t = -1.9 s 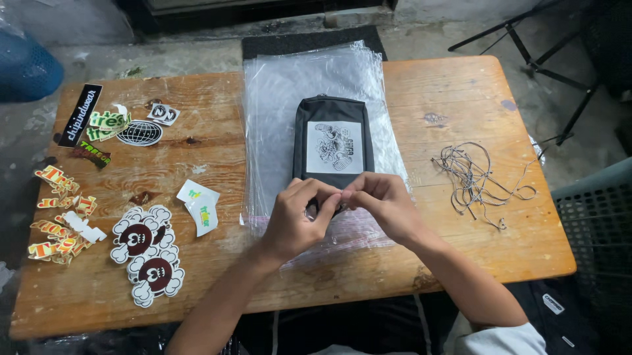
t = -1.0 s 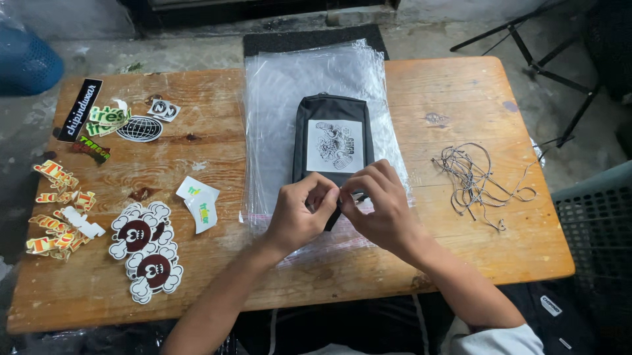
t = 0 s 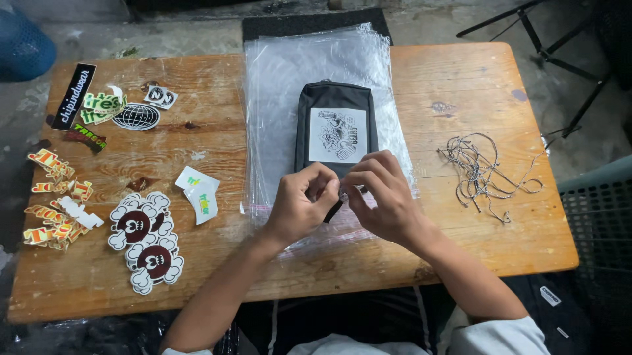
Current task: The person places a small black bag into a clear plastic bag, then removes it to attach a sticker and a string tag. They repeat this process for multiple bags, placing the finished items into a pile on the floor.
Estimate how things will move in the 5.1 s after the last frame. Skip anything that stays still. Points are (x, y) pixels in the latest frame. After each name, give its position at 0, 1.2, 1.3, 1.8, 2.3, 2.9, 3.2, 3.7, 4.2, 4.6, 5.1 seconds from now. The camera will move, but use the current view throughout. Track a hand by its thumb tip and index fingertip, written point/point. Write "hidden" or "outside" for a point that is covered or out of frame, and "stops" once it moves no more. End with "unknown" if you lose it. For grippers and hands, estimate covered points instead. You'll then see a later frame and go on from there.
black pouch with white printed patch: (337, 134) (336, 134) (336, 134) (336, 134) (337, 134) (337, 136) (334, 140) (333, 140) (337, 143) (347, 154) (400, 245)
skull and crossbones tag: hidden hidden hidden hidden hidden (355, 192) (352, 167) (336, 161) (343, 159) (363, 175) (414, 274)
left hand: (337, 182)/(340, 192) (344, 181)/(344, 183) (344, 180)/(345, 181) (346, 186)/(344, 188) (337, 183)/(336, 189) (321, 185)/(319, 189) (322, 179)/(312, 183) (329, 196)/(318, 198) (316, 148)/(292, 143) (360, 160)/(336, 159) (316, 218)/(309, 207)
right hand: (347, 181)/(341, 185) (355, 176)/(347, 172) (354, 175)/(347, 172) (357, 178)/(344, 181) (359, 173)/(347, 183) (358, 176)/(347, 168) (346, 148)/(333, 141) (338, 136)/(340, 119) (354, 162)/(366, 151) (402, 182)/(425, 166) (432, 278)/(435, 267)

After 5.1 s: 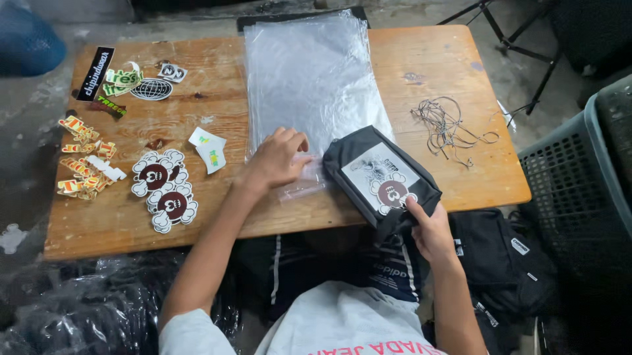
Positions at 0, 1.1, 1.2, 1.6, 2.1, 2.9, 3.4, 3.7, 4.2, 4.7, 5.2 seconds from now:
black pouch with white printed patch: (381, 179) (378, 183) (371, 173) (350, 146) (342, 93) (333, 93) stops
skull and crossbones tag: (392, 193) (393, 196) (379, 180) (353, 147) (343, 94) (338, 101) stops
white sticker with green and yellow print: (213, 157) (213, 157) (213, 157) (213, 157) (213, 157) (213, 157) (213, 157) (213, 157) (213, 157) (212, 157) (311, 121)
left hand: (310, 160)/(304, 151) (327, 145)/(320, 150) (329, 145)/(325, 150) (341, 139)/(339, 143) (339, 143)/(336, 147) (279, 169)/(276, 156) (315, 179)/(299, 146) (334, 156)/(319, 114) (299, 202)/(295, 175) (267, 232)/(271, 228) (322, 195)/(320, 169)
right hand: (408, 203)/(412, 198) (420, 198)/(411, 203) (406, 183)/(397, 184) (374, 160)/(367, 149) (353, 107)/(355, 104) (346, 136)/(367, 128) (366, 158)/(376, 148) (332, 135)/(344, 103) (252, 160)/(245, 145) (213, 166)/(221, 168) (324, 123)/(319, 119)

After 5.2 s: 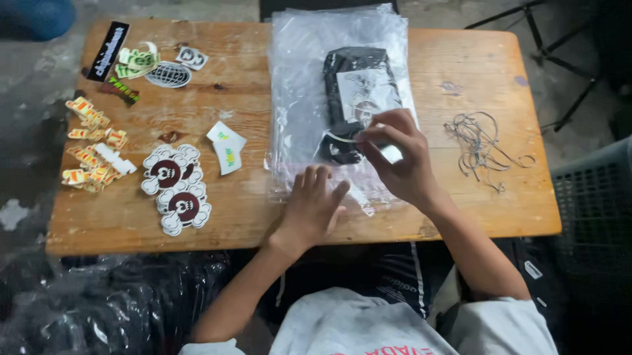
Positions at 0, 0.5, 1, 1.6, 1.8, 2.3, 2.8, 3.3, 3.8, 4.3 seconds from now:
clear plastic bag: (340, 108) (351, 104) stops
white sticker with green and yellow print: (344, 137) (364, 191) (351, 109) (348, 113) (364, 103) (360, 118) (359, 87) (368, 88) stops
left hand: (343, 210)/(344, 185) (349, 162)/(351, 165) (360, 167)/(369, 159) (360, 169)/(368, 165) (363, 173)/(370, 167) (359, 172)/(365, 169) (360, 178)/(368, 171) (309, 198)/(336, 164) (282, 209)/(304, 184) (291, 191)/(309, 175)
right hand: (359, 141)/(356, 138) (385, 216)/(375, 194) (351, 124)/(365, 101) (340, 142)/(352, 118) (338, 130)/(359, 99) (336, 171)/(349, 143) (326, 114)/(361, 89) (348, 199)/(376, 184) (438, 201)/(433, 188) (426, 177)/(406, 162)

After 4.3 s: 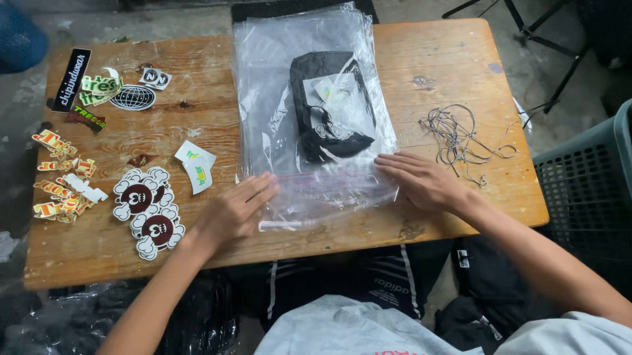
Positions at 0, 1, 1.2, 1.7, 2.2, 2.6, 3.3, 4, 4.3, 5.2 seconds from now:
black pouch with white printed patch: (331, 106) (326, 114) (326, 114) (326, 115) (230, 165) outside outside outside outside hidden
clear plastic bag: (314, 116) (307, 98) (307, 98) (306, 103) (224, 114) outside outside outside outside hidden
left hand: (264, 205)/(280, 187) (250, 150)/(246, 145) (264, 162)/(278, 139) (299, 160)/(315, 136) (158, 188)/(90, 157) outside outside outside outside (250, 338)/(256, 325)
right hand: (400, 179)/(377, 165) (362, 129)/(369, 134) (363, 126)/(370, 132) (332, 163)/(318, 134) (290, 119)/(296, 117) (38, 305)/(33, 317) outside outside outside (373, 316)/(373, 295)

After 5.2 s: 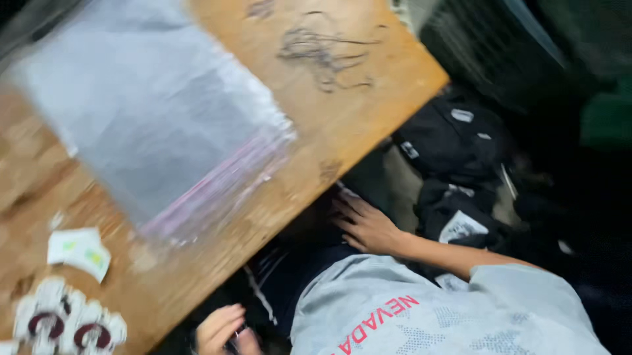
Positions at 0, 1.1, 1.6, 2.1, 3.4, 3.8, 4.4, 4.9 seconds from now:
black pouch with white printed patch: hidden (475, 241) (408, 168) (187, 142) (204, 140) stops
thin grey tag string: hidden hidden hidden hidden (286, 30) outside outside hidden
left hand: (237, 323)/(239, 309) (473, 222)/(468, 218) (370, 146)/(375, 133) (88, 151)/(46, 138) (202, 224)/(199, 206) (215, 225)/(212, 204) (241, 214)/(240, 194) (250, 207)/(250, 188)
right hand: (340, 236)/(331, 220) (509, 236)/(522, 233) (500, 152)/(493, 135) (285, 176)/(286, 175) (271, 5)/(279, 8) outside outside (293, 17)/(300, 10)

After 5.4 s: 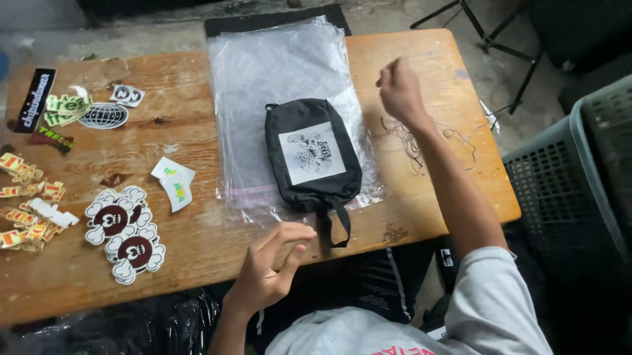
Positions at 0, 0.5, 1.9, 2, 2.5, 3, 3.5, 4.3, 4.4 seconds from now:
thin grey tag string: hidden hidden hidden hidden (376, 132) (377, 134) (377, 134) (341, 135) (342, 136)
skull and crossbones tag: hidden hidden (270, 157) (284, 140) (313, 140) (316, 143) stops
left hand: (303, 245)/(312, 238) (247, 293)/(261, 286) (261, 153)/(271, 147) (290, 134)/(298, 135) (311, 145)/(314, 140) (313, 149)/(323, 140) (313, 150)/(324, 141) (315, 156)/(327, 145) (316, 159)/(328, 146)
right hand: (385, 70)/(385, 76) (248, 123)/(231, 131) (270, 177)/(272, 137) (304, 137)/(302, 109) (335, 140)/(331, 132) (331, 150)/(330, 153) (333, 152)/(330, 154) (349, 131)/(341, 129) (351, 132)/(345, 128)

